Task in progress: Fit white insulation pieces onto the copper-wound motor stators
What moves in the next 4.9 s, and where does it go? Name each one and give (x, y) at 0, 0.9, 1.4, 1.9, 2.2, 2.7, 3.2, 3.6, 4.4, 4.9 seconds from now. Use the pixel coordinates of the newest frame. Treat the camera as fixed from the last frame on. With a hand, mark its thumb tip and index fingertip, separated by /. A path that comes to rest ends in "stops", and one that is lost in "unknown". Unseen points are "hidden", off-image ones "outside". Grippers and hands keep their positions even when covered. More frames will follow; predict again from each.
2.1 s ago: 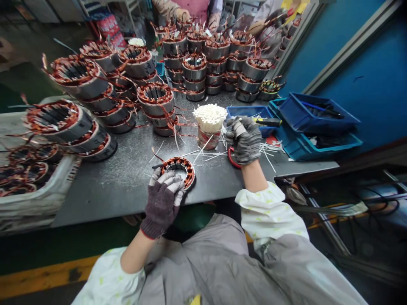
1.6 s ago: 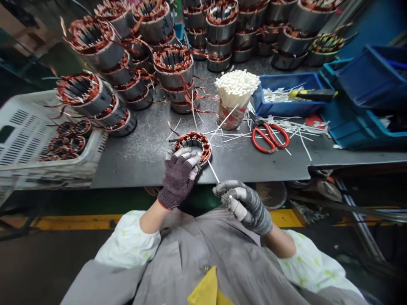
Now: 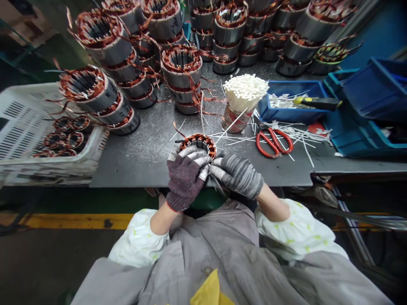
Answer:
copper-wound motor stator: (196, 152) (204, 157) (207, 155) (205, 154) (203, 155) (200, 157) (199, 156) (200, 157) (153, 149) (107, 150)
red-handled scissors: (270, 139) (270, 139) (266, 139) (273, 163) (234, 166) (236, 161) (237, 161) (231, 172) (267, 146) (267, 146)
white insulation strip: (212, 165) (214, 160) (211, 149) (207, 151) (203, 153) (202, 154) (204, 155) (203, 153) hidden hidden
left hand: (206, 168)/(209, 160) (213, 178)/(214, 174) (207, 166)/(206, 163) (206, 165)/(206, 163) (203, 166)/(204, 163) (201, 168)/(202, 164) (197, 166)/(200, 163) (185, 161)/(188, 151) (161, 154)/(155, 147) (127, 139)/(125, 130)
right hand: (214, 171)/(216, 171) (219, 160)/(215, 164) (265, 145)/(274, 137) (260, 166)/(264, 153) (229, 175)/(234, 154) (230, 164)/(240, 151) (228, 162)/(239, 152) (232, 181)/(237, 165) (236, 173)/(230, 168) (182, 163)/(181, 145)

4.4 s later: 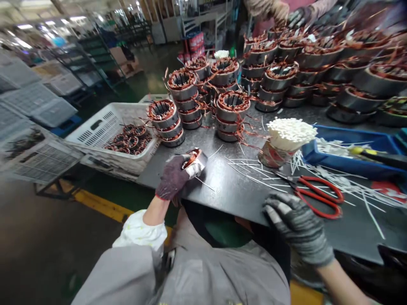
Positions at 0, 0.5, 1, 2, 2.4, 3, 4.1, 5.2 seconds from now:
copper-wound motor stator: (193, 163) (159, 155) (161, 152) stops
copper-wound motor stator: (232, 106) (232, 106) (231, 107) (239, 180) (236, 180) (235, 181) (238, 181) (238, 179)
white insulation strip: hidden hidden hidden hidden hidden (305, 143) (253, 207) (250, 195)
left hand: (201, 169)/(196, 162) (178, 151)/(178, 144) (247, 109)/(240, 107) (232, 198)/(241, 187) (212, 188)/(218, 185) (234, 194)/(242, 190) (241, 195)/(245, 189) (244, 194)/(248, 188)
right hand: (270, 208)/(263, 201) (214, 181)/(215, 164) (248, 202)/(242, 193) (279, 185)/(273, 173) (238, 199)/(231, 191) (305, 143)/(306, 144) (268, 228)/(255, 230) (251, 195)/(250, 196)

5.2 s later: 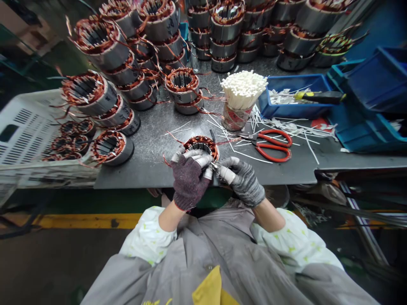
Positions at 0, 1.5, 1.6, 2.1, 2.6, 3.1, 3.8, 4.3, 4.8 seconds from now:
copper-wound motor stator: (200, 154) (209, 163) (209, 163) (205, 163) (204, 162) (202, 156) stops
white insulation strip: (214, 166) hidden (241, 171) (216, 133) (206, 136) (209, 131) stops
white insulation strip: hidden hidden hidden hidden (249, 95) (256, 108) (231, 174) (222, 181) (220, 177)
left hand: (209, 167)/(211, 160) (207, 181)/(211, 172) (201, 179)/(204, 171) (208, 183)/(212, 177) (203, 180)/(214, 173) (202, 174)/(210, 166) (205, 172)/(210, 163) (207, 169)/(209, 164) (208, 169)/(209, 165)

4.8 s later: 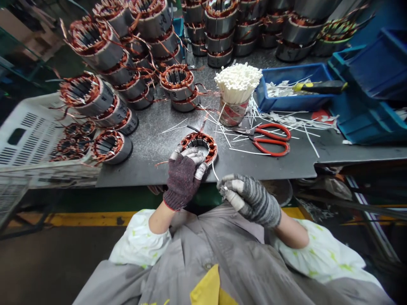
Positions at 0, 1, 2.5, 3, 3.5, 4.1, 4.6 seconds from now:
white insulation strip: (215, 173) (212, 164) (210, 155) (218, 125) (236, 137) (232, 126) (230, 125)
left hand: (203, 166)/(205, 161) (206, 164)/(209, 158) (208, 164)/(209, 158) (202, 168)/(205, 162) (196, 177)/(205, 167) (184, 165)/(198, 165) (174, 182)/(185, 171)
right hand: (227, 190)/(220, 191) (212, 164)/(215, 165) (214, 153)/(214, 159) (215, 155)/(212, 162) (218, 153)/(209, 147) (205, 161)/(211, 165) (205, 163)/(210, 165)

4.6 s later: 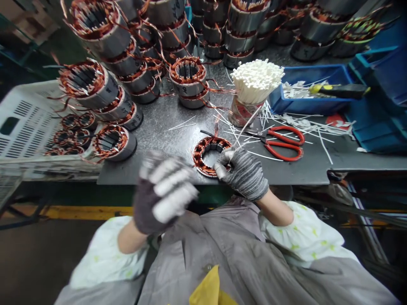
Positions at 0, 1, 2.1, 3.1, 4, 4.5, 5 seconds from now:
copper-wound motor stator: (212, 157) (203, 151) stops
white insulation strip: (247, 125) (200, 109) (206, 108) (205, 108) (204, 108) (205, 107) (208, 107)
white insulation strip: hidden (275, 96) (222, 178) (219, 167) (219, 164) (238, 169) (218, 167)
left hand: (186, 184)/(199, 173) (209, 167)/(218, 157) (212, 169)/(214, 163) (208, 157)/(203, 148) (214, 169)/(219, 161) (216, 166)/(219, 158) (210, 168)/(214, 163)
right hand: (217, 164)/(221, 166) (294, 82)/(287, 78) (238, 203)/(231, 206) (227, 181)/(219, 179) (221, 165)/(220, 165) (260, 148)/(240, 158) (227, 170)/(223, 181)

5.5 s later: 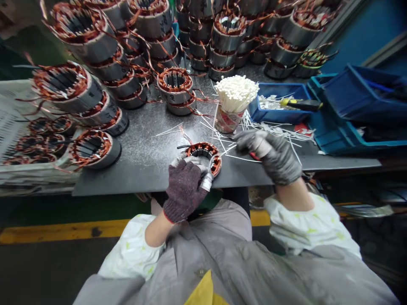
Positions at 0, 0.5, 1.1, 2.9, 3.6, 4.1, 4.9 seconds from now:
copper-wound motor stator: (203, 161) (197, 157) (197, 157) hidden (67, 143) (70, 140) (70, 140)
copper-wound motor stator: (175, 85) (175, 85) (175, 85) (175, 85) (175, 85) (173, 83) (194, 161)
red-handled scissors: (256, 149) (266, 146) (230, 166) (271, 144) stops
white insulation strip: (211, 163) (199, 156) (195, 158) hidden hidden hidden hidden
left hand: (207, 176)/(206, 173) (195, 172)/(196, 163) (196, 169)/(195, 168) unknown
right hand: (245, 137)/(236, 144) (263, 147)/(264, 134) (219, 174)/(228, 156) (223, 173)/(219, 155) (209, 158)/(207, 144) (208, 155)/(206, 142) (222, 147)/(226, 143)

